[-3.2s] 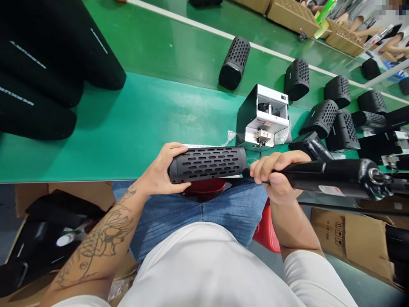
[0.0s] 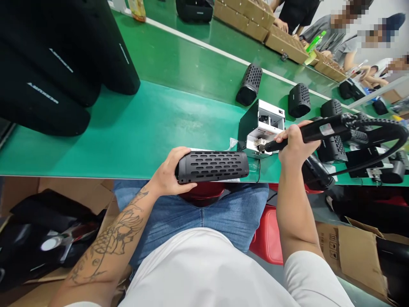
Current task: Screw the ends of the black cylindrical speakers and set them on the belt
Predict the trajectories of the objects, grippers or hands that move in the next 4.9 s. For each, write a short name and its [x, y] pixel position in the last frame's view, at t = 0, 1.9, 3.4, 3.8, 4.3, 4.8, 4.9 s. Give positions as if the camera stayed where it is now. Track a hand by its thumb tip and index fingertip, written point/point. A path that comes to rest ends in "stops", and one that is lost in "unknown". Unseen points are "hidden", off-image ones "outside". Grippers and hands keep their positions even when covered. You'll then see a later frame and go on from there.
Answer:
black electric screwdriver: [310, 133] [296, 179] [346, 186] [318, 177] [311, 173] [304, 170] [305, 172]
left hand: [193, 182]/[190, 151] [200, 186]/[184, 162] [208, 179]/[212, 151] stops
right hand: [291, 120]/[293, 127] [229, 196]/[231, 164] [298, 179]/[298, 175] [273, 170]/[282, 171] [261, 169]/[271, 168] [256, 172]/[268, 173] [255, 175]/[268, 176]

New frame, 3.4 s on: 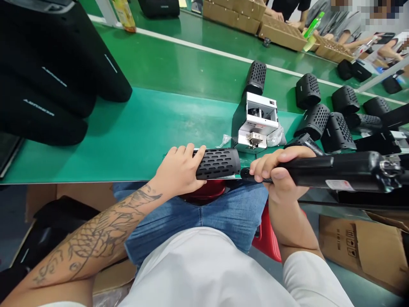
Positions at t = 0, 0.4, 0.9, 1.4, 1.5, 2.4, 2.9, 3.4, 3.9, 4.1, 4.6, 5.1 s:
black electric screwdriver: [323, 172] [297, 165] [290, 162] [283, 160] [284, 162] [316, 144] [241, 163] [243, 154] [234, 159] [236, 161] [306, 109] [319, 128]
left hand: [202, 178]/[204, 149] [203, 179]/[204, 148] [203, 179]/[203, 148] [203, 179]/[204, 148] [202, 179]/[204, 148] [190, 185]/[176, 146] stops
right hand: [271, 169]/[277, 165] [251, 162]/[262, 163] [240, 162]/[253, 161] [235, 166]/[251, 166] [234, 168]/[251, 169] [293, 141]/[293, 134] [206, 186]/[220, 167] [194, 171]/[217, 157] [189, 176]/[216, 162] [189, 181]/[215, 166] [282, 99]/[293, 106] [287, 120]/[294, 121]

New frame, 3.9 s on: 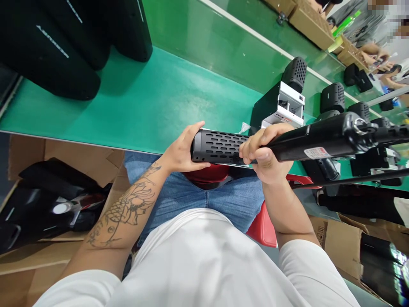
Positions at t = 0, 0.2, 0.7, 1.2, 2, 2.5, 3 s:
black electric screwdriver: [304, 143] [301, 145] [357, 110] [374, 130] [278, 139] [282, 153] [278, 143]
right hand: [256, 152]/[262, 145] [249, 157]/[258, 149] [341, 94]/[338, 105] [346, 115]/[341, 119] [216, 158]/[224, 134] [219, 178]/[226, 142] [213, 162]/[222, 134]

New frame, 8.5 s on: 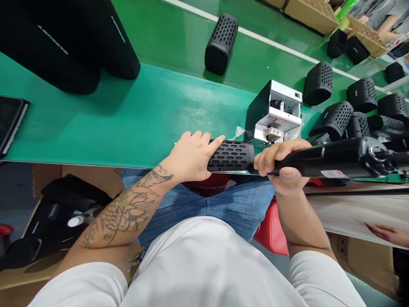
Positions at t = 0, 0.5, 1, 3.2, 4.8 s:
black electric screwdriver: [320, 161] [360, 133] [337, 117] [362, 168] hidden
left hand: [209, 169]/[221, 138] [214, 169]/[222, 137] [206, 173]/[212, 136] [201, 172]/[195, 137] [207, 173]/[199, 132]
right hand: [280, 171]/[277, 164] [385, 133]/[346, 124] [318, 106]/[311, 112] [330, 161]/[310, 147] unknown

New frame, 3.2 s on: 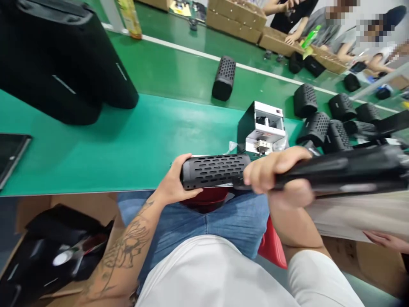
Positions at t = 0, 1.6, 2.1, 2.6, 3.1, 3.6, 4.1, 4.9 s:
black electric screwdriver: [329, 173] hidden [214, 179] [278, 147] [311, 131] [354, 146] [328, 179] [293, 171]
black perforated cylindrical speaker: [216, 171] [210, 170] [205, 171] [209, 175] [205, 179] [202, 166] [207, 168] [208, 169]
left hand: [200, 188]/[192, 154] [205, 189]/[195, 150] [206, 187]/[197, 150] [205, 194]/[182, 170] [187, 168]/[204, 160] [202, 179]/[209, 155] [210, 183]/[207, 153] [211, 182]/[208, 153]

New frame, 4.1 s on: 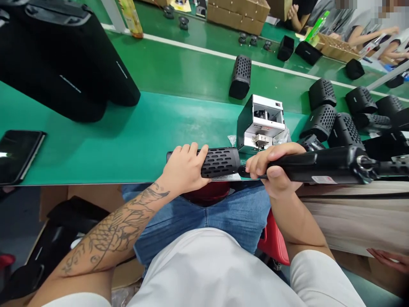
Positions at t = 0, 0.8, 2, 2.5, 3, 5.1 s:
black electric screwdriver: [310, 167] [279, 161] [306, 124] [270, 169] [250, 158] hidden
left hand: [208, 177]/[204, 148] [208, 177]/[206, 148] [210, 177]/[207, 148] [212, 176]/[208, 147] [210, 173]/[209, 150] [195, 185]/[185, 147]
right hand: [267, 170]/[269, 166] [237, 165]/[247, 165] [285, 115]/[289, 122] [224, 183]/[228, 170] [202, 172]/[219, 162] unknown

